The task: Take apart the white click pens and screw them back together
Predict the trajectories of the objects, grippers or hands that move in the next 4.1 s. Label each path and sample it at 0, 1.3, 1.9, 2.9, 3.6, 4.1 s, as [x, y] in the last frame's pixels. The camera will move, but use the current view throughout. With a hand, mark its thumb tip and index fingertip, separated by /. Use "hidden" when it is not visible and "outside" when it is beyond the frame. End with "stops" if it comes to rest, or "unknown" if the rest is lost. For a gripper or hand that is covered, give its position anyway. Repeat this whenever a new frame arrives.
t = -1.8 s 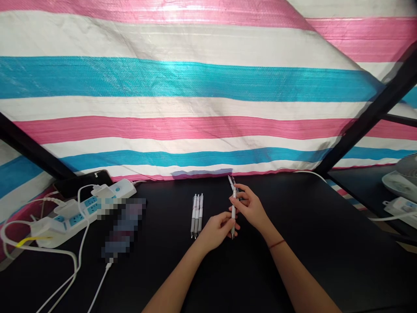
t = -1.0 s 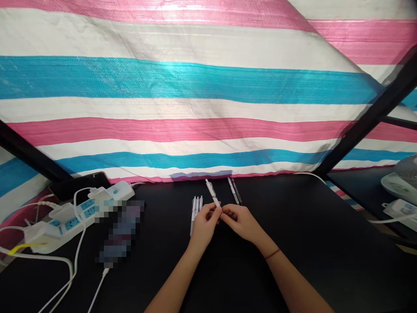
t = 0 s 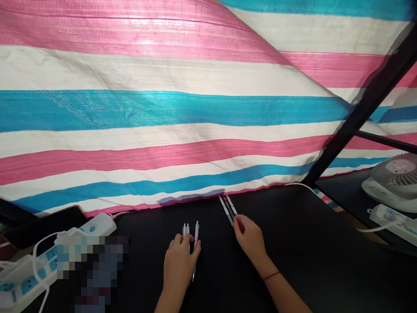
white click pen: [195, 243] [215, 234] [215, 232] [215, 230] stops
left hand: [197, 240]/[194, 242] [204, 239]/[208, 245] [198, 236]/[200, 231] stops
right hand: [235, 221]/[232, 222] [229, 230]/[225, 227] [233, 221]/[233, 225] [235, 221]/[234, 225] [237, 218]/[235, 229] [236, 219]/[237, 228]

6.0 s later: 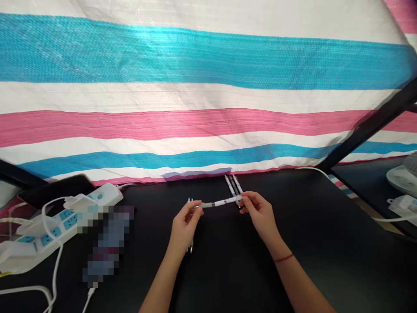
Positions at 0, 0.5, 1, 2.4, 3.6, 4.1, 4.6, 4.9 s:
white click pen: [220, 203] [220, 202] [220, 204] [228, 209] [236, 224] stops
left hand: [201, 208]/[201, 203] [199, 208]/[199, 203] [199, 207]/[199, 203] [218, 220]/[217, 221] [241, 235]/[240, 227] [240, 235]/[241, 222] stops
right hand: [244, 197]/[241, 195] [243, 199]/[241, 198] [242, 199]/[241, 205] [243, 199]/[243, 193] [236, 209]/[236, 196] stops

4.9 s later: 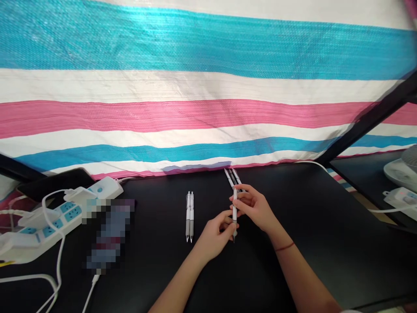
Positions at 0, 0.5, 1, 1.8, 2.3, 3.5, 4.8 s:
white click pen: [235, 214] [212, 196] [245, 182] [241, 181] stops
white click pen: [192, 217] [192, 217] [192, 217] [215, 206] [218, 204] [222, 196] [223, 189]
left hand: [238, 225]/[239, 214] [221, 209]/[216, 201] [195, 209]/[192, 207] [210, 210]/[211, 208] [208, 208]/[211, 208] [200, 202]/[203, 197] [192, 197]/[196, 198]
right hand: [234, 201]/[234, 188] [223, 215]/[223, 218] [254, 192]/[251, 194] [233, 198]/[231, 194] [233, 198]/[232, 203] [245, 189]/[243, 191] [253, 186]/[250, 184]

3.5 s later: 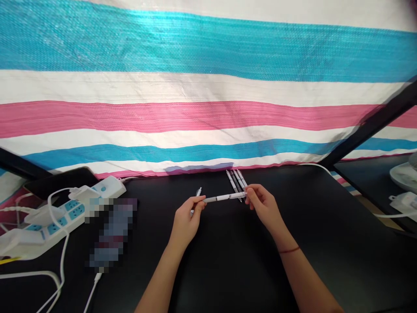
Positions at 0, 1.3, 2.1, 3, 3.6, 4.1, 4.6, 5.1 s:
white click pen: [224, 197] [226, 190] [228, 186] [230, 189] [225, 196] [225, 196] stops
left hand: [202, 203]/[205, 198] [195, 197]/[199, 198] [196, 197]/[194, 192] [199, 198]/[199, 194] [204, 201]/[205, 198] stops
right hand: [248, 191]/[245, 193] [255, 187]/[253, 186] [259, 187]/[257, 183] [264, 185]/[261, 182] [250, 191]/[248, 193] [250, 191]/[248, 194] [248, 193]/[248, 197] [242, 201]/[239, 195]

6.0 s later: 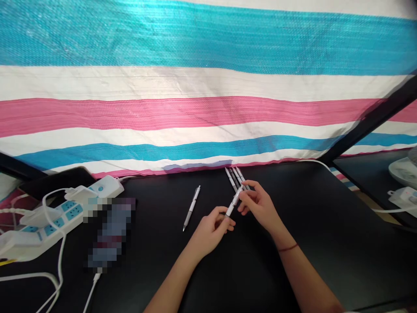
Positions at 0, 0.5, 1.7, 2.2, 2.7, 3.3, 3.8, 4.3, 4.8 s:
white click pen: [232, 206] [230, 216] [231, 217] [229, 216] [229, 215] [224, 213] [224, 184] [246, 183] [246, 180]
left hand: [231, 219]/[234, 214] [237, 223]/[235, 224] [235, 221]/[234, 223] [235, 221]/[234, 222] [235, 221]/[234, 222] [231, 216]/[231, 216] [215, 205]/[213, 199] [203, 200]/[203, 197] [197, 204]/[193, 200]
right hand: [239, 195]/[240, 185] [231, 206]/[231, 190] [232, 202]/[233, 186] [232, 202]/[234, 187] [233, 202]/[234, 186] [234, 200]/[235, 184] [235, 200]/[234, 198] [256, 191]/[253, 190] [253, 192]/[249, 189]

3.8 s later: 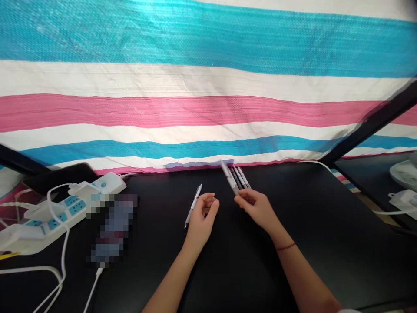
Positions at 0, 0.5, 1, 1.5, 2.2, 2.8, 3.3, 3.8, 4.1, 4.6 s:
white click pen: [231, 180] [250, 181] stops
white click pen: [193, 205] [193, 205] [196, 200] [222, 204] [226, 198] [226, 193] stops
left hand: [217, 203]/[214, 197] [205, 198]/[205, 195] [198, 202]/[195, 198] [217, 208]/[221, 202] [213, 203]/[216, 204] [205, 198]/[207, 196] stops
right hand: [236, 199]/[235, 197] [257, 191]/[254, 190] [254, 191]/[251, 189] [234, 198]/[233, 203] [243, 193]/[240, 190] [247, 188]/[246, 190] [249, 185]/[248, 195] [248, 186]/[248, 197] [248, 186]/[248, 196] [248, 187]/[249, 194]

